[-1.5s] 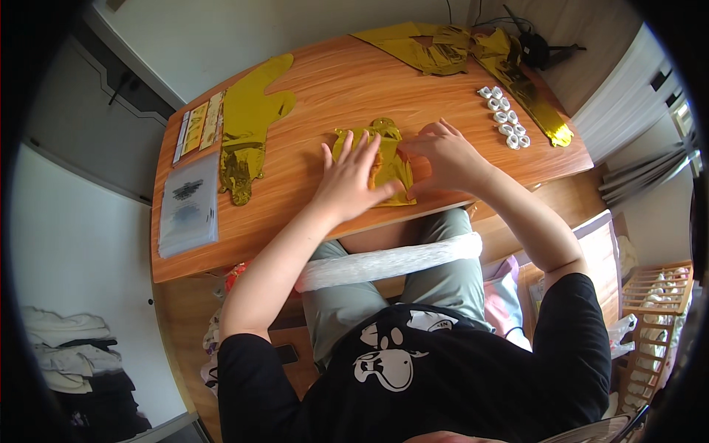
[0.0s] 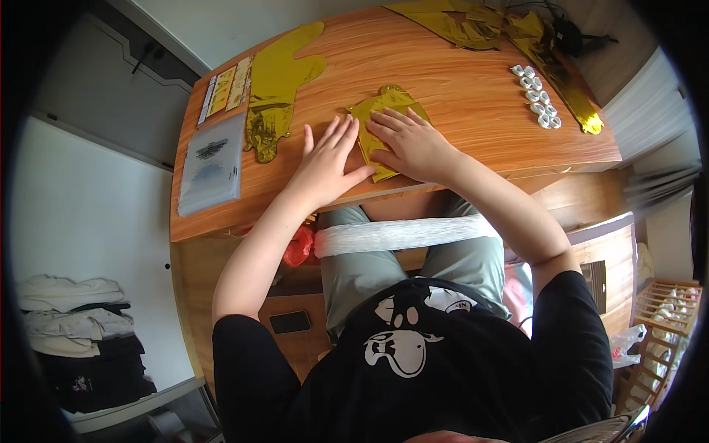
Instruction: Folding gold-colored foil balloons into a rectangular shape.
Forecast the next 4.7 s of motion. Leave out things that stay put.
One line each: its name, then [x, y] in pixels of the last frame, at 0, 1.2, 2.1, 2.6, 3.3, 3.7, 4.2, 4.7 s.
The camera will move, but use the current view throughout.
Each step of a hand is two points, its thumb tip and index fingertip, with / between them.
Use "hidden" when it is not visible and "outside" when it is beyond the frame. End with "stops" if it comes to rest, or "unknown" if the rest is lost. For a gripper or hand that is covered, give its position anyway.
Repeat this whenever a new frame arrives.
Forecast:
gold foil balloon: [390, 135] [389, 140] [408, 163] [406, 167] [405, 159] stops
left hand: [373, 170]/[356, 124] [368, 223]/[380, 191] [399, 217]/[410, 187] [381, 209]/[402, 194] [383, 119]/[373, 91] [413, 141]/[419, 110] [415, 140]/[420, 112] unknown
right hand: [375, 153]/[370, 121] [378, 167]/[372, 127] [457, 209]/[449, 198] [449, 197]/[442, 184] [440, 128]/[442, 95] [440, 129]/[432, 119] stops

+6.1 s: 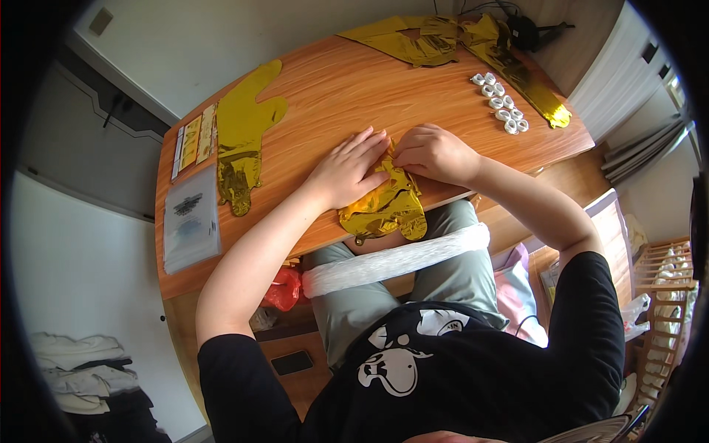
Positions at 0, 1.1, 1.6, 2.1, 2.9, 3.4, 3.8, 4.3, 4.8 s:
gold foil balloon: [381, 190] [377, 190] [379, 193] [380, 193] [380, 183] [377, 178] [372, 177] [375, 180] [384, 190]
right hand: [407, 167]/[401, 161] [416, 185]/[402, 176] [420, 190]/[408, 180] [424, 196]/[410, 181] [422, 180]/[411, 169] [402, 169]/[400, 161] [387, 157]/[388, 154] [409, 176]/[402, 165] [401, 194]/[395, 171]

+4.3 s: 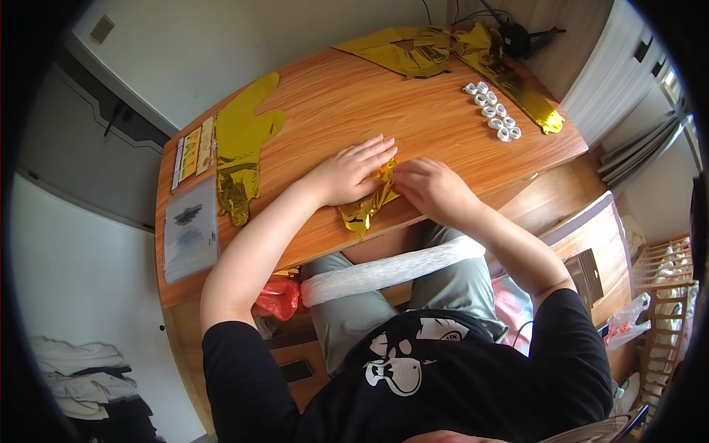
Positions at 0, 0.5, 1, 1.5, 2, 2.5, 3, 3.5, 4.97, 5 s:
gold foil balloon: [370, 190] [380, 200] [377, 203] [379, 200] [381, 201] [378, 197] [375, 196] [367, 195] stops
left hand: [377, 182]/[395, 148] [376, 191]/[365, 155] [381, 199]/[386, 155] [380, 194]/[394, 169] unknown
right hand: [403, 187]/[396, 175] [396, 204]/[390, 181] [409, 225]/[386, 177] [417, 227]/[403, 214] [418, 231]/[405, 223] [405, 222]/[394, 213] [385, 187]/[389, 182] [381, 180]/[377, 175] stops

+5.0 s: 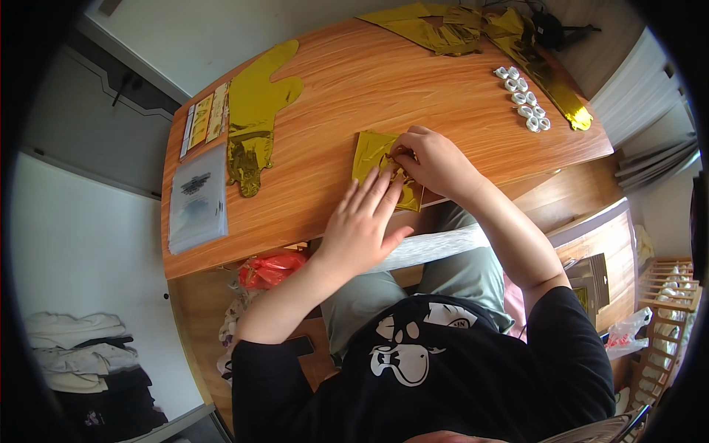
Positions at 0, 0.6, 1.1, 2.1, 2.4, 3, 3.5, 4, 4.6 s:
left hand: [402, 226]/[397, 181] [393, 231]/[391, 177] [372, 187]/[384, 158] [398, 169]/[408, 136] [356, 119]/[359, 90] [325, 171]/[343, 155] [388, 156]/[394, 118] [392, 153]/[406, 122] [389, 152]/[403, 121]
right hand: [401, 157]/[400, 150] [423, 199]/[409, 178] [408, 210]/[400, 184] [408, 186]/[409, 170] [393, 176]/[397, 166] [395, 172]/[393, 161] [396, 171]/[393, 161] [413, 192]/[401, 156] [426, 153]/[434, 136]

